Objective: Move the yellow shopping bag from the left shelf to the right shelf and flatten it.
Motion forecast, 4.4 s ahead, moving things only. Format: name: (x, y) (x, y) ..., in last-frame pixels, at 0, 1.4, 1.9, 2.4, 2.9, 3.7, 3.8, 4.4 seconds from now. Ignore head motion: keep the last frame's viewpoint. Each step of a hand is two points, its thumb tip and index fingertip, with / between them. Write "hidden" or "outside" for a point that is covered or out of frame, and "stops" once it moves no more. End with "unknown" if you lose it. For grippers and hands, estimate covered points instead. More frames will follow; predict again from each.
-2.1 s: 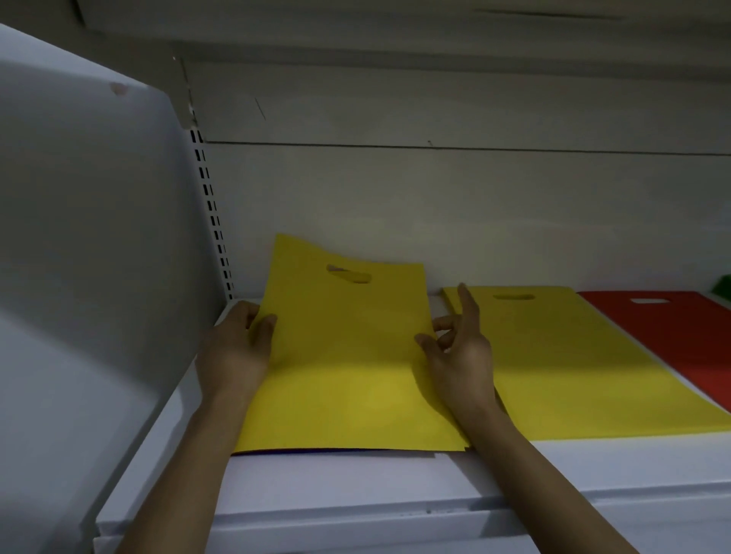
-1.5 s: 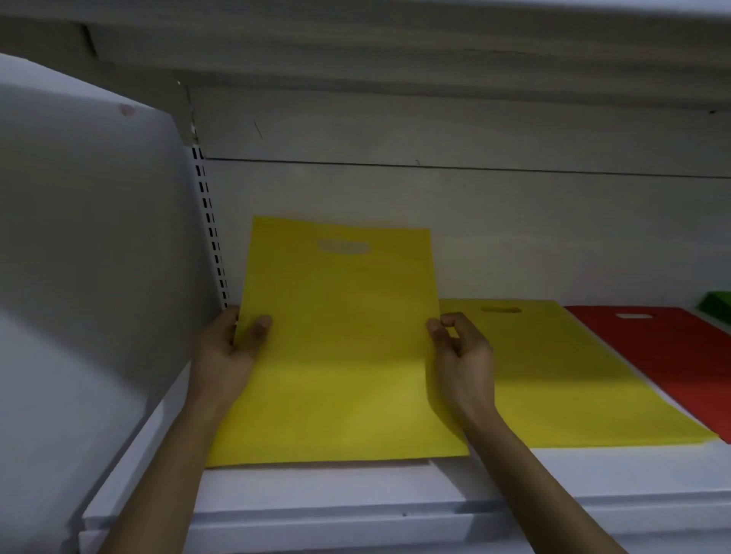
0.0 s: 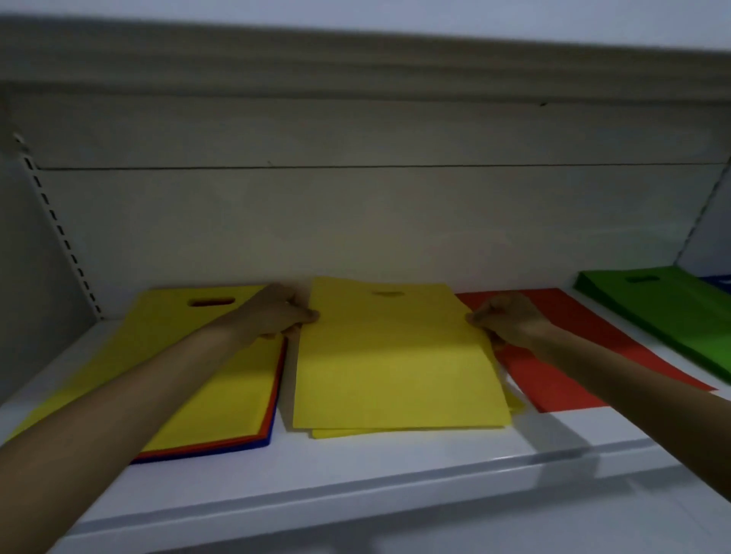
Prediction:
yellow shopping bag: (177, 348) (177, 348) (177, 348) (176, 365) (182, 358) (363, 322) (388, 324) (400, 353)
left hand: (320, 313)/(306, 315) (228, 308)/(217, 314) (120, 343)/(116, 344) (99, 342)/(105, 340) (99, 330)/(89, 334) (304, 297)/(301, 273) (329, 310)/(325, 280) (353, 348)/(335, 315)
right hand: (468, 318)/(477, 329) (321, 316)/(330, 317) (247, 338)/(275, 326) (244, 333)/(268, 317) (274, 309)/(281, 324) (430, 267)/(433, 276) (453, 271)/(456, 277) (446, 332)/(449, 299)

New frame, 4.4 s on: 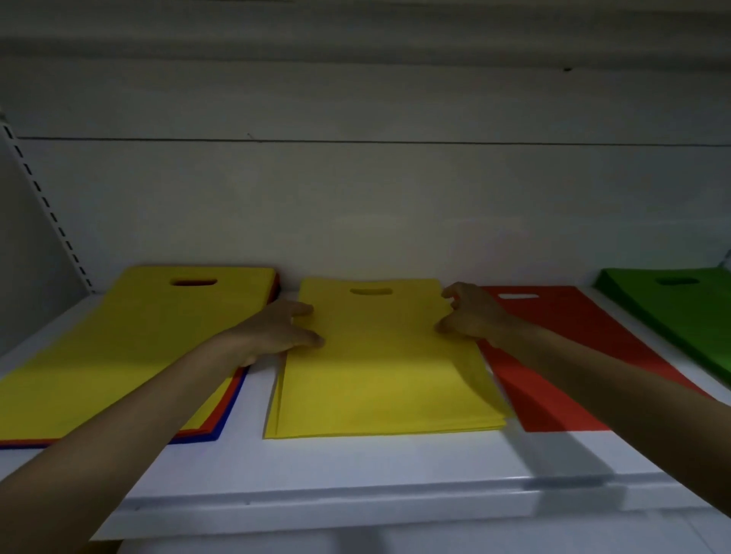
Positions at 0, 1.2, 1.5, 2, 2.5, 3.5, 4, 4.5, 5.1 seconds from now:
yellow shopping bag: (148, 339) (148, 339) (148, 339) (148, 339) (150, 344) (319, 323) (383, 349) stops
left hand: (327, 341)/(315, 303) (212, 278)/(214, 285) (114, 313)/(118, 297) (102, 324)/(89, 326) (85, 314)/(91, 311) (232, 318)/(252, 259) unknown
right hand: (435, 328)/(443, 292) (303, 276)/(307, 275) (233, 314)/(261, 296) (235, 323)/(262, 307) (223, 314)/(241, 314) (394, 320)/(391, 273) (448, 338)/(441, 298) (449, 343)/(454, 316) (448, 334)/(449, 308)

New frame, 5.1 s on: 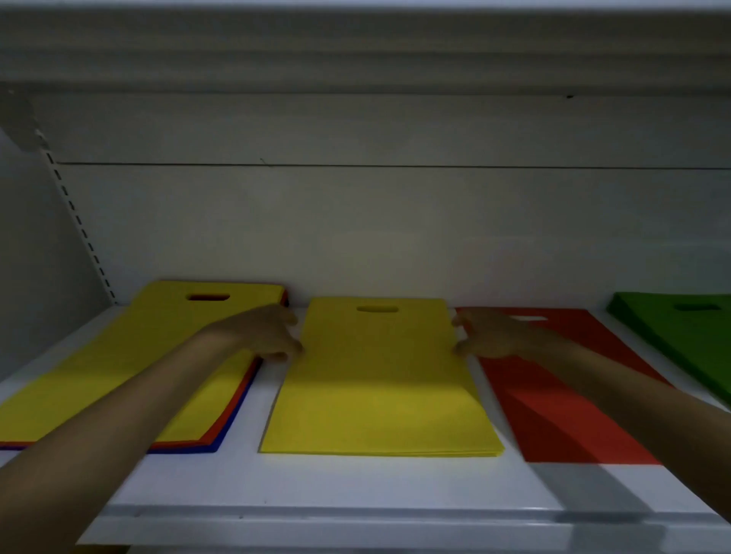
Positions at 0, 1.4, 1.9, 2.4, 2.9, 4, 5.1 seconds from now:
yellow shopping bag: (160, 348) (160, 348) (155, 361) (145, 352) (150, 343) (255, 293) (379, 367)
left hand: (305, 358)/(295, 329) (125, 336)/(117, 315) (114, 336)/(119, 319) (92, 329)/(93, 333) (75, 319)/(76, 325) (183, 245)/(177, 249) (307, 338)/(297, 319)
right hand: (450, 354)/(453, 328) (229, 340)/(259, 315) (215, 340)/(245, 337) (219, 347)/(225, 303) (237, 320)/(258, 330) (342, 251)/(354, 262) (446, 339)/(462, 348)

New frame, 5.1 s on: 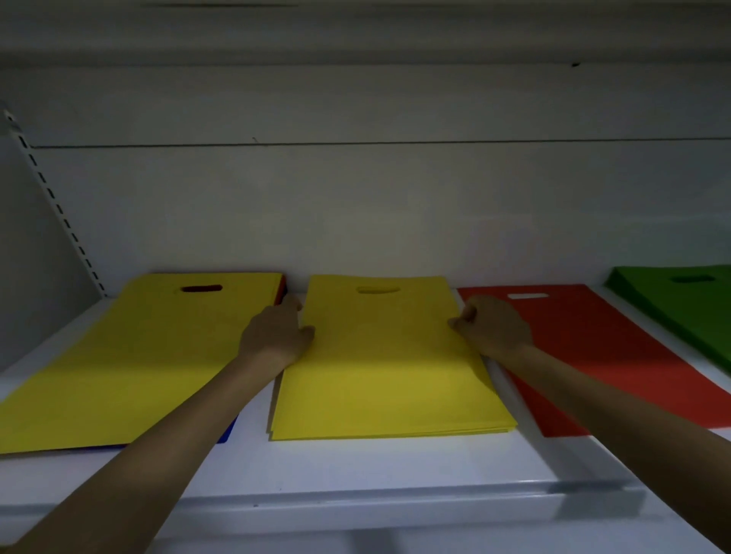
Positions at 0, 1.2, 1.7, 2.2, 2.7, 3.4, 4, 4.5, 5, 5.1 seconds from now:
yellow shopping bag: (154, 348) (154, 348) (154, 348) (154, 348) (155, 351) (144, 342) (132, 334) (214, 319) (362, 329) (379, 335)
left hand: (310, 323)/(298, 305) (252, 282)/(239, 262) (106, 339)/(91, 319) (99, 336)/(94, 325) (79, 331)/(73, 340) (64, 324)/(63, 331) (47, 320)/(54, 328) (140, 300)/(124, 319) (276, 294)/(264, 302) (293, 300)/(282, 307)
right hand: (450, 319)/(466, 327) (378, 278)/(402, 275) (234, 315)/(269, 310) (224, 329)/(266, 317) (211, 334)/(265, 317) (217, 333)/(237, 299) (230, 297)/(241, 316) (303, 280)/(328, 294) (449, 296)/(453, 302) (458, 301)/(464, 308)

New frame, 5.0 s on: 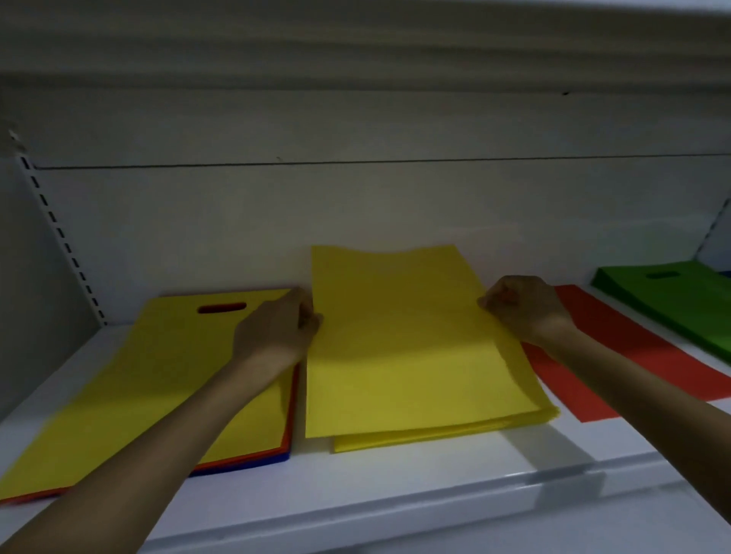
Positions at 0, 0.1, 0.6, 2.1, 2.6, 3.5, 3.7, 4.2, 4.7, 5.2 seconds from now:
yellow shopping bag: (405, 337) (419, 342) (418, 355) (421, 358) (412, 364) stops
yellow shopping bag: (177, 371) (177, 371) (177, 371) (177, 371) (177, 371) (177, 371) (227, 373) (217, 365) (211, 355) (262, 306)
left hand: (315, 309)/(305, 317) (331, 314)/(321, 322) (343, 342)/(333, 345) (342, 335)/(329, 324) (233, 308)/(236, 310) (136, 354)/(131, 342) (125, 356)/(125, 356) (113, 353)/(98, 366) (92, 344)/(84, 357) (142, 271)/(125, 279)
right hand: (477, 301)/(482, 306) (483, 305)/(491, 311) (481, 333)/(493, 338) (479, 320)/(476, 322) (374, 310)/(374, 298) (258, 351)/(292, 342) (251, 354)/(293, 359) (267, 349)/(273, 294) (276, 331)/(291, 349) (342, 264)/(343, 273)

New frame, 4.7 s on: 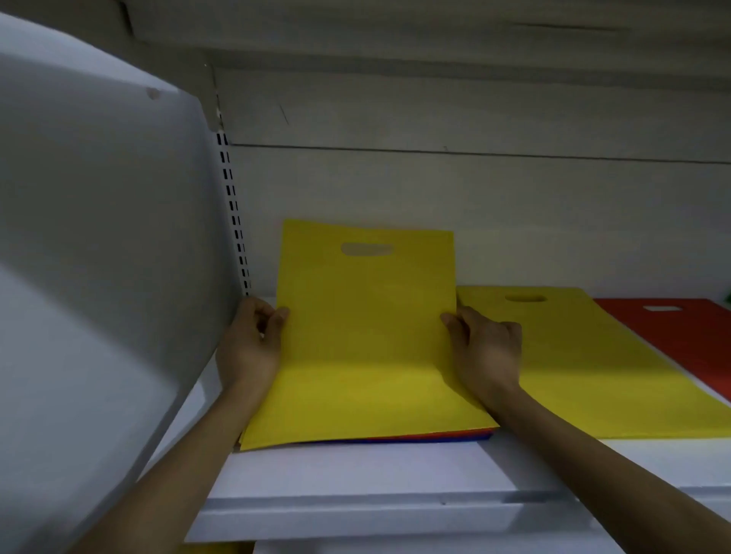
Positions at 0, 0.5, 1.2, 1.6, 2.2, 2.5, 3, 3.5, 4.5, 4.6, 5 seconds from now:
yellow shopping bag: (365, 331) (445, 287) (574, 356) (563, 354) (566, 356) stops
yellow shopping bag: hidden (372, 347) (372, 347) (372, 347) (372, 347) (372, 347) (372, 347) (372, 347) (358, 340) (357, 334) (358, 329)
left hand: (282, 309)/(276, 321) (350, 246)/(338, 251) (497, 317)/(488, 292) (492, 327)/(463, 311) (485, 333)/(486, 339) (485, 337)/(489, 341) (478, 296)/(457, 288) (327, 311)/(291, 284) (283, 305)/(283, 311) (280, 300)/(281, 306) (277, 297)/(276, 301)
right hand: (448, 314)/(454, 333) (529, 255)/(525, 263) (634, 311)/(639, 323) (624, 322)/(630, 328) (624, 326)/(637, 346) (615, 329)/(646, 347) (581, 299)/(587, 289) (441, 312)/(455, 297) (420, 331)/(428, 306) (420, 332)/(433, 295) (422, 331)/(446, 326)

